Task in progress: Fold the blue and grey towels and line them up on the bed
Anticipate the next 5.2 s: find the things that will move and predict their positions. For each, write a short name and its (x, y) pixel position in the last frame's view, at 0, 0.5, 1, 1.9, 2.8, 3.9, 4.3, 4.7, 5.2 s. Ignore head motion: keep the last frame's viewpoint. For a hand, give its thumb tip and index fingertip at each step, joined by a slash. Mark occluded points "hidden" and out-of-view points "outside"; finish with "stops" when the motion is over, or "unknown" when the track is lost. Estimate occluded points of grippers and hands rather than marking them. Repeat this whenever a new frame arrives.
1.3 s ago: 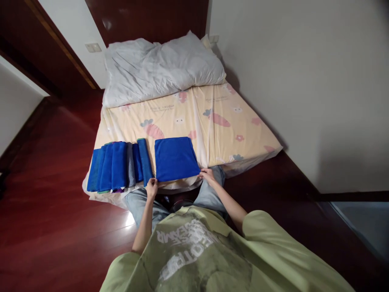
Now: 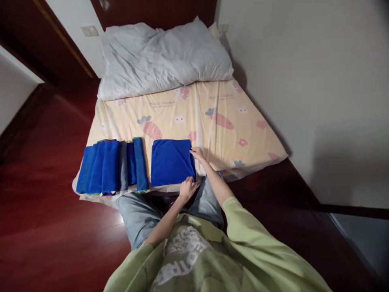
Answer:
left hand: (196, 182)/(194, 183) (195, 180)/(196, 179) (199, 182)/(201, 180) (161, 146)/(160, 142) (155, 143)/(153, 143) (168, 161)/(167, 153) (166, 165)/(165, 157) (167, 159)/(165, 151) (166, 159)/(164, 151)
right hand: (190, 151)/(190, 149) (188, 142)/(188, 141) (190, 140)/(189, 138) (185, 151)/(184, 145) (185, 151)/(184, 144) (185, 151)/(184, 143) (174, 163)/(174, 154) (180, 154)/(182, 146) (182, 153)/(183, 146)

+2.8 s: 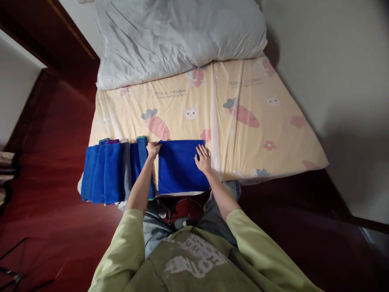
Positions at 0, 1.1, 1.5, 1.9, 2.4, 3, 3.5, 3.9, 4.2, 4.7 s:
left hand: (161, 144)/(159, 143) (177, 168)/(175, 158) (175, 172)/(174, 162) (176, 165)/(173, 155) (174, 164)/(172, 154) (173, 173)/(172, 163) (163, 195)/(170, 187) (164, 196)/(170, 188) (162, 196)/(169, 188) (158, 192)/(164, 185)
right hand: (197, 155)/(195, 147) (196, 154)/(196, 145) (184, 170)/(184, 159) (191, 158)/(193, 148) (193, 158)/(195, 148) (193, 167)/(193, 157) (202, 195)/(199, 192) (201, 195)/(195, 187) (202, 192)/(197, 185) (209, 191)/(204, 187)

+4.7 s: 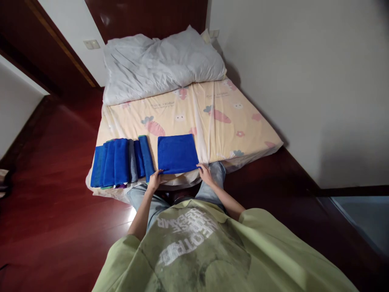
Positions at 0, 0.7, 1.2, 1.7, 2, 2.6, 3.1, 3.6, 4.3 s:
left hand: (159, 175)/(163, 170) (159, 162)/(160, 161) (159, 162)/(159, 161) (159, 162)/(159, 161) (159, 162)/(159, 162) (159, 163)/(160, 162) (159, 165)/(160, 162) (162, 172)/(164, 164) (160, 174)/(164, 168)
right hand: (200, 168)/(195, 167) (199, 157)/(198, 158) (198, 157)/(197, 157) (198, 158)/(197, 157) (198, 159)/(197, 158) (197, 159)/(197, 159) (197, 160)/(195, 158) (197, 169)/(191, 163) (201, 166)/(193, 163)

